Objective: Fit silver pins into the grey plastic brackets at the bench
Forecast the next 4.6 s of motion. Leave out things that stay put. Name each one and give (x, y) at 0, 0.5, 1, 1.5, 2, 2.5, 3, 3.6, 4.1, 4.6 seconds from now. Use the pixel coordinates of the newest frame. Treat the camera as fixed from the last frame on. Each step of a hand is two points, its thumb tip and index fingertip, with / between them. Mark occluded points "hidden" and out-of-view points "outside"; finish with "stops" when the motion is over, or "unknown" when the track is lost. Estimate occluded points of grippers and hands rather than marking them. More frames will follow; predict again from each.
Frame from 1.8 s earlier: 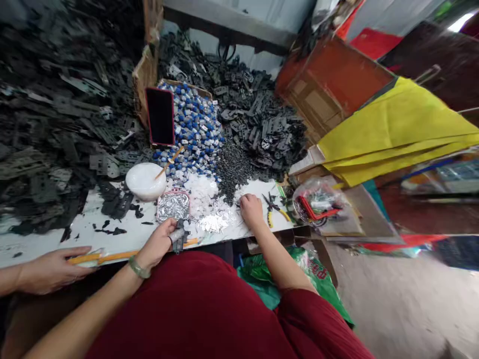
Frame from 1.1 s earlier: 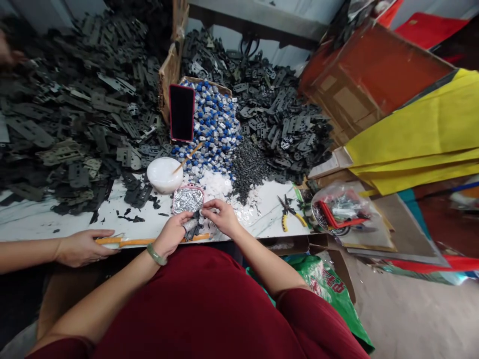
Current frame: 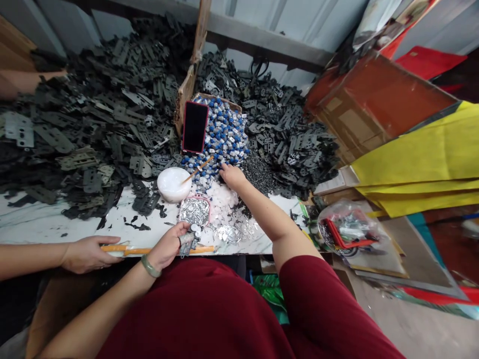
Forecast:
grey plastic bracket: (186, 242) (189, 229) (184, 232) (172, 227) (158, 216) (159, 215) (169, 227) (174, 236) (189, 229) (188, 236)
grey plastic cover plate: hidden hidden hidden hidden hidden hidden hidden hidden (216, 214) (193, 228)
thin wooden stick: (197, 171) (197, 171) (197, 171) (195, 170) (190, 165) (183, 192) (195, 177) stops
small blue and white part: hidden hidden hidden (180, 224) (166, 214) (168, 212) (178, 226) (182, 234) (199, 227) hidden
left hand: (179, 234)/(177, 228) (192, 221)/(188, 219) (191, 222)/(183, 220) (181, 219)/(178, 216) (163, 211)/(161, 207) (164, 209)/(163, 200) (172, 225)/(172, 216) (178, 231)/(177, 223) (199, 222)/(196, 218) (201, 234)/(196, 223)
right hand: (223, 175)/(221, 175) (196, 215)/(194, 212) (194, 224)/(193, 228) (202, 153)/(202, 157) (198, 150)/(202, 160) (203, 173)/(206, 181) (196, 179)/(199, 173) (265, 152)/(262, 146) (219, 201)/(218, 196) (193, 224)/(199, 219)

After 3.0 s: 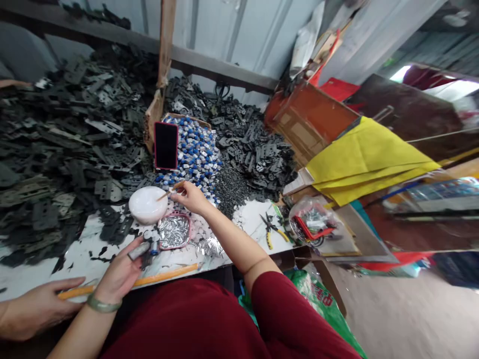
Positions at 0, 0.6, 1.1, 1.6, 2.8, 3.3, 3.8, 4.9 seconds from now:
grey plastic bracket: (144, 249) (150, 258) (167, 247) (167, 255) (165, 255) (173, 254) (171, 258) (167, 250)
grey plastic cover plate: hidden hidden (194, 226) (170, 245) (170, 248) (174, 250) (173, 254) (171, 247)
small blue and white part: (154, 246) (160, 254) (177, 243) hidden hidden hidden hidden hidden
left hand: (148, 247)/(148, 237) (155, 252)/(154, 243) (177, 238)/(174, 234) (179, 251)/(174, 239) (175, 246)/(177, 240) (178, 255)/(175, 244) (175, 249)/(173, 246) (172, 235)/(181, 243)
right hand: (171, 194)/(174, 188) (235, 161)/(232, 156) (195, 213)/(195, 208) (170, 241)/(177, 234) (183, 237)/(179, 236) (178, 237)/(177, 239) (179, 241)/(180, 238) (184, 233)/(185, 236)

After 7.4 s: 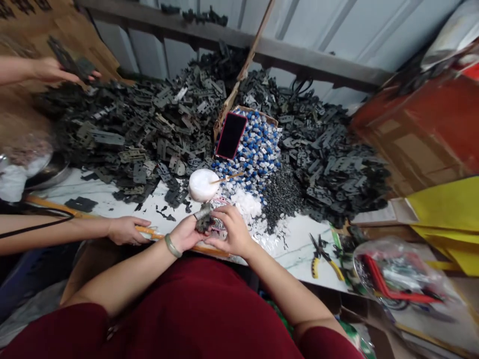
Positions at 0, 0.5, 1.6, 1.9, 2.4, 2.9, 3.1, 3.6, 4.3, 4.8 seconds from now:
grey plastic bracket: hidden hidden (127, 199) (208, 217) (208, 224) (207, 230) (207, 230) (209, 237) (211, 237) (215, 240)
left hand: (208, 215)/(209, 215) (204, 216)/(202, 217) (132, 196)/(134, 185) (215, 215)/(212, 212) (216, 225)/(210, 219) (213, 229)/(208, 225) (213, 231)/(207, 224) (216, 240)/(207, 231) (219, 238)/(213, 231) (223, 240)/(219, 233)
right hand: (205, 240)/(208, 216) (195, 239)/(196, 225) (217, 211)/(219, 213) (220, 210)/(217, 211) (217, 213)/(217, 213) (217, 221)/(213, 219) (214, 220)/(211, 221) (216, 229)/(217, 225) (226, 230)/(226, 228) (253, 231)/(251, 232)

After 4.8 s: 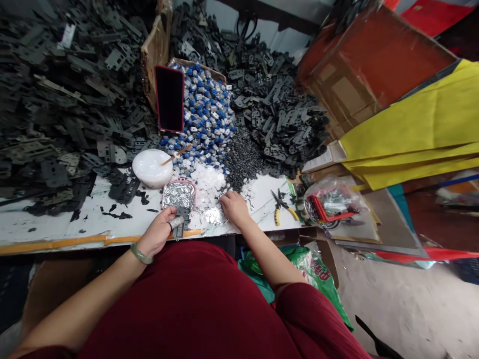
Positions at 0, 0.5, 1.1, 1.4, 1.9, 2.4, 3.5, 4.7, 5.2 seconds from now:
grey plastic bracket: (179, 222) (184, 224) (184, 226) (182, 225) (181, 227) (177, 219) (170, 225) (144, 217) (144, 218)
left hand: (187, 221)/(182, 214) (191, 223)/(184, 216) (193, 227)/(186, 218) (192, 227)/(186, 218) (190, 226)/(182, 218) (185, 216)/(183, 209) (176, 225)/(171, 215) (151, 216)/(146, 209) (152, 218)/(147, 209)
right hand: (221, 201)/(220, 202) (194, 211)/(194, 213) (206, 203)/(204, 205) (229, 185)/(230, 186) (229, 186)/(228, 186) (190, 211)/(189, 211) (172, 215)/(176, 213) (147, 208)/(151, 204) (177, 200)/(179, 201)

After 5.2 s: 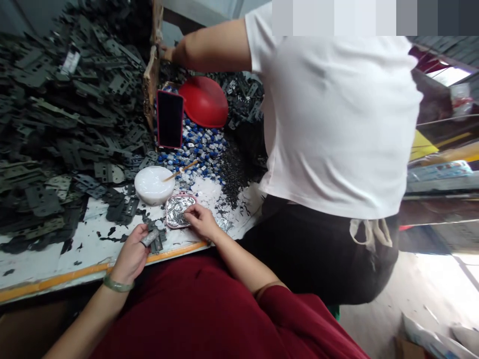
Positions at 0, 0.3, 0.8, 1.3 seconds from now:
right hand: (184, 215)/(184, 215) (205, 194)/(203, 195) (208, 168)/(206, 165) (164, 234)/(161, 231)

